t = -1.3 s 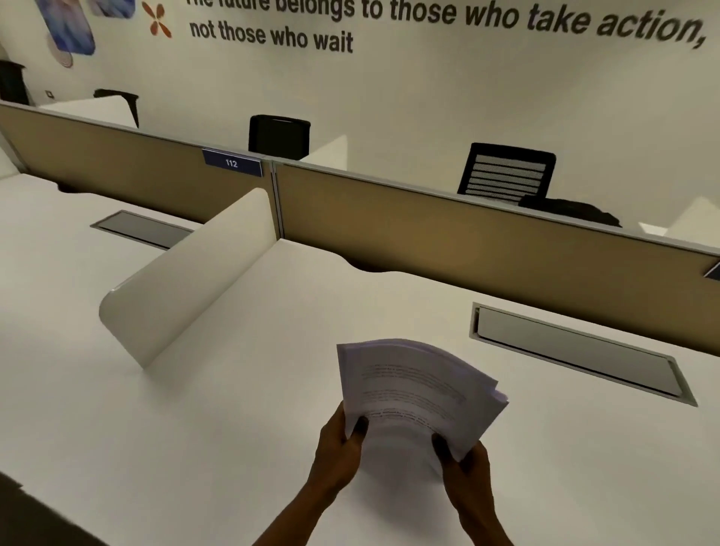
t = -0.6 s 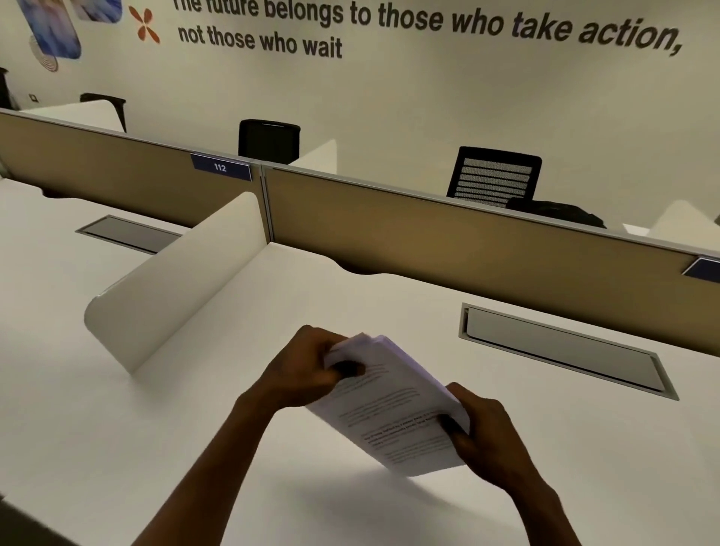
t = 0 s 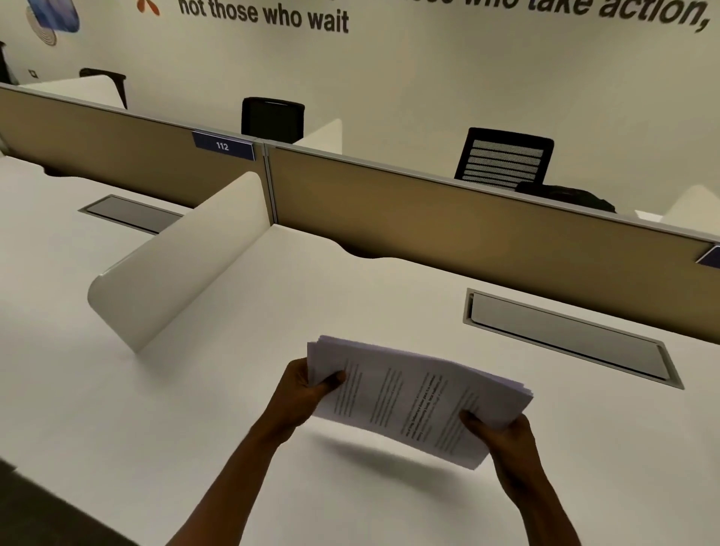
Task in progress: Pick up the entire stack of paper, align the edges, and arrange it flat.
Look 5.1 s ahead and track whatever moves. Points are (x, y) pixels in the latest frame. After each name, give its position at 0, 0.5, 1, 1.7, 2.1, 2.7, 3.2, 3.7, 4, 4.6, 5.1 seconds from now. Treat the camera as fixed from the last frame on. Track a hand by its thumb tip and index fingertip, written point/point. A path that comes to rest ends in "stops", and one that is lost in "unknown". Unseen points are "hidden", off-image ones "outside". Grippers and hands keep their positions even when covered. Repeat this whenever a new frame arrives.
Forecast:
stack of printed paper: (409, 400) (405, 409) (415, 398) (411, 377) (411, 386) (412, 372) (402, 380) (399, 400) (398, 393) (404, 403) (386, 402)
left hand: (346, 371)/(345, 366) (343, 392)/(344, 379) (384, 368)/(368, 299) (365, 355)/(366, 350) (364, 379)/(369, 370) (369, 344)/(328, 285) (349, 347)/(348, 353) (341, 383)/(342, 371) (339, 383)/(341, 374) (332, 367)/(338, 349) (329, 390)/(325, 378)
right hand: (462, 420)/(471, 392) (444, 433)/(458, 412) (460, 401)/(464, 389) (447, 400)/(449, 378) (435, 413)/(440, 400) (451, 392)/(451, 379) (471, 388)/(490, 349) (441, 414)/(454, 399) (444, 419)/(453, 403) (462, 395)/(458, 372) (446, 388)/(429, 390)

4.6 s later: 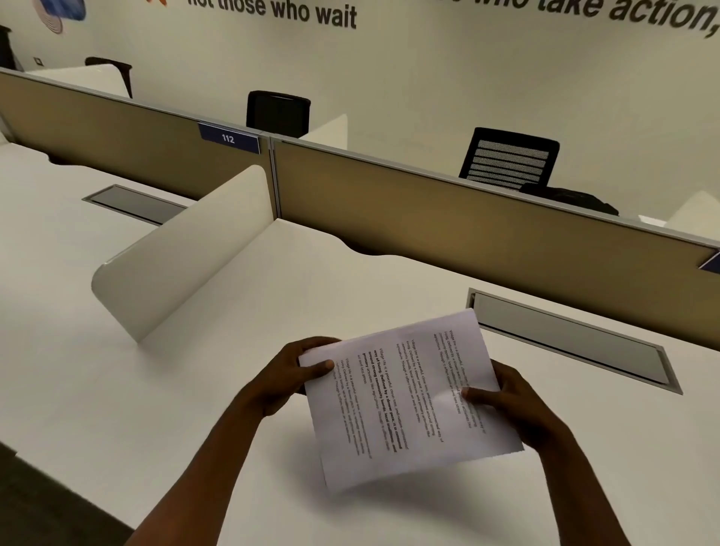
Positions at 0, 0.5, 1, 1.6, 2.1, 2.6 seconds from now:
stack of printed paper: (405, 399) (386, 398) (391, 404) (374, 377) (307, 278) (281, 247)
left hand: (335, 361)/(341, 343) (330, 384)/(327, 372) (334, 401)/(323, 390) (326, 380)/(318, 367) (265, 281)/(265, 273) (245, 252)/(239, 245)
right hand: (463, 392)/(460, 369) (446, 386)/(429, 387) (428, 420)/(442, 409) (409, 394)/(423, 368) (330, 287)/(337, 277) (289, 259)/(303, 255)

